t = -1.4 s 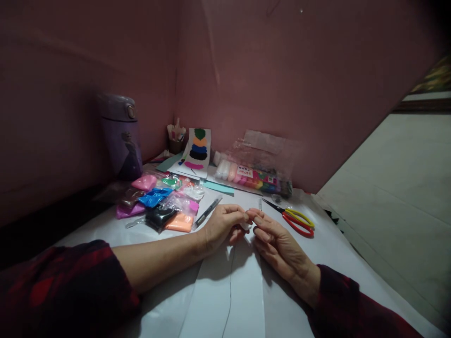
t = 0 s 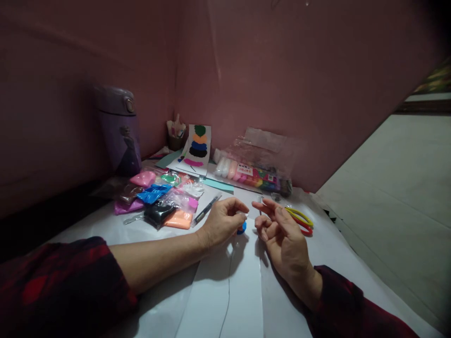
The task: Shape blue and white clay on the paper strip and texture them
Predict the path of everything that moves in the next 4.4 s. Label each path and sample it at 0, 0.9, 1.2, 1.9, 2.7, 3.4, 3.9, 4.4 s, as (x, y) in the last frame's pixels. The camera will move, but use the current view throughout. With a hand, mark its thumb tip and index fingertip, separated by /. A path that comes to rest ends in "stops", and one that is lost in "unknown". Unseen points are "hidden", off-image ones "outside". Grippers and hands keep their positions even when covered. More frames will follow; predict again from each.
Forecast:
small white clay piece: (246, 215) (247, 209) (249, 209) (252, 214) (249, 211) (246, 208) (245, 207) (242, 206)
right hand: (276, 205)/(267, 200) (277, 208)/(267, 201) (277, 208)/(266, 201) (271, 210)/(263, 202) (266, 210)/(248, 208) (267, 209)/(247, 209) (266, 210)/(246, 210) (263, 211)/(242, 213)

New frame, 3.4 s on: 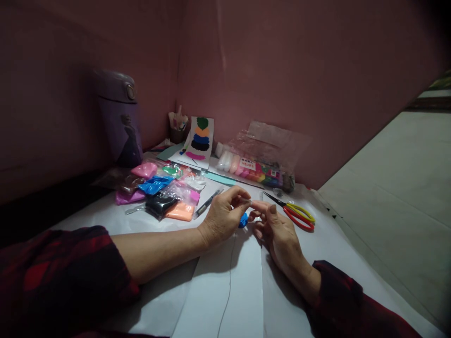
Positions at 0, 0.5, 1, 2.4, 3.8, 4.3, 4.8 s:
left hand: (254, 202)/(249, 203) (250, 201)/(247, 201) (247, 204)/(246, 199) (247, 205)/(246, 198) (250, 202)/(250, 203) (247, 195)/(246, 201) (247, 193)/(244, 203)
right hand: (271, 203)/(249, 203) (269, 204)/(248, 204) (266, 205)/(245, 207) (264, 207)/(244, 208) (268, 205)/(247, 203) (270, 205)/(249, 203) (279, 198)/(269, 197)

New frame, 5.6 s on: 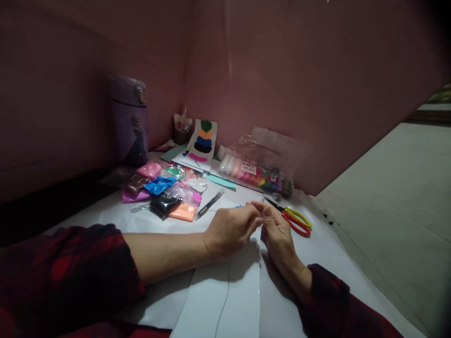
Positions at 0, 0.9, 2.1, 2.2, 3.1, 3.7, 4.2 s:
left hand: (260, 219)/(255, 224) (259, 231)/(252, 235) (244, 199)/(241, 200) (245, 200)/(242, 202) (244, 191)/(239, 199) (244, 192)/(239, 203) (246, 195)/(241, 200)
right hand: (262, 208)/(252, 205) (246, 205)/(239, 196) (253, 204)/(250, 197) (252, 205)/(249, 197) (261, 200)/(255, 199) (266, 215)/(268, 221) (358, 226)/(363, 222)

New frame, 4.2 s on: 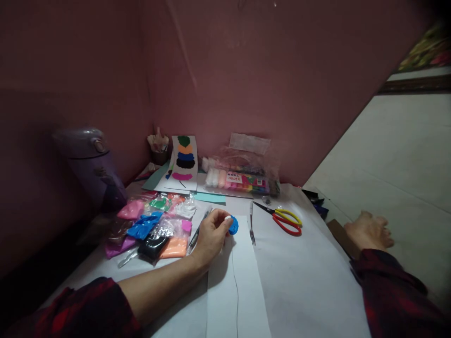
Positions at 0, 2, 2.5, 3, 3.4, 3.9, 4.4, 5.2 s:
small white clay piece: (228, 219) (233, 227) (232, 226) (229, 223) (231, 224) (232, 224) (237, 226) (237, 228)
left hand: (234, 218)/(231, 221) (235, 230)/(237, 227) (235, 231)/(237, 227) (234, 225)/(232, 225) (237, 224)/(234, 223) (237, 224)/(233, 224) (239, 226)/(236, 226) (242, 231)/(235, 228)

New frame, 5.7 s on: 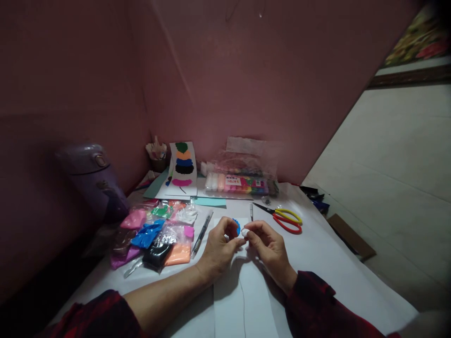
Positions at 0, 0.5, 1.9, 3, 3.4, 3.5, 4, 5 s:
small white clay piece: (244, 233) (244, 238) (242, 233) (234, 242) (233, 242) (234, 243) stops
left hand: (244, 238)/(237, 233) (241, 242)/(239, 232) (243, 226)/(238, 245) (221, 213)/(225, 221) (224, 215)/(226, 225) stops
right hand: (246, 231)/(245, 232) (249, 234)/(245, 236) (243, 237)/(242, 237) (239, 243)/(235, 242) (241, 242)/(230, 237) (245, 241)/(231, 233) (244, 245)/(232, 243) (249, 241)/(237, 238)

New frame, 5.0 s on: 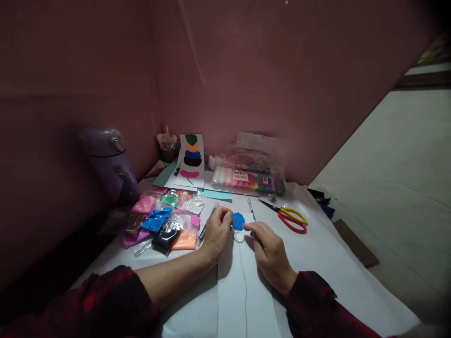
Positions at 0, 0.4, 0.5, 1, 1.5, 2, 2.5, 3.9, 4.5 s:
left hand: (232, 211)/(233, 217) (256, 232)/(257, 236) (269, 247)/(269, 252) (299, 286)/(298, 288) (289, 288)/(289, 299) (354, 334)/outside outside outside outside
right hand: (254, 234)/(242, 230) (255, 216)/(250, 215) (253, 213)/(249, 214) (239, 206)/(237, 210) (255, 197)/(257, 204) (268, 201)/(269, 208) (304, 206)/(293, 208) (358, 210)/(342, 212) (352, 210)/(336, 212)

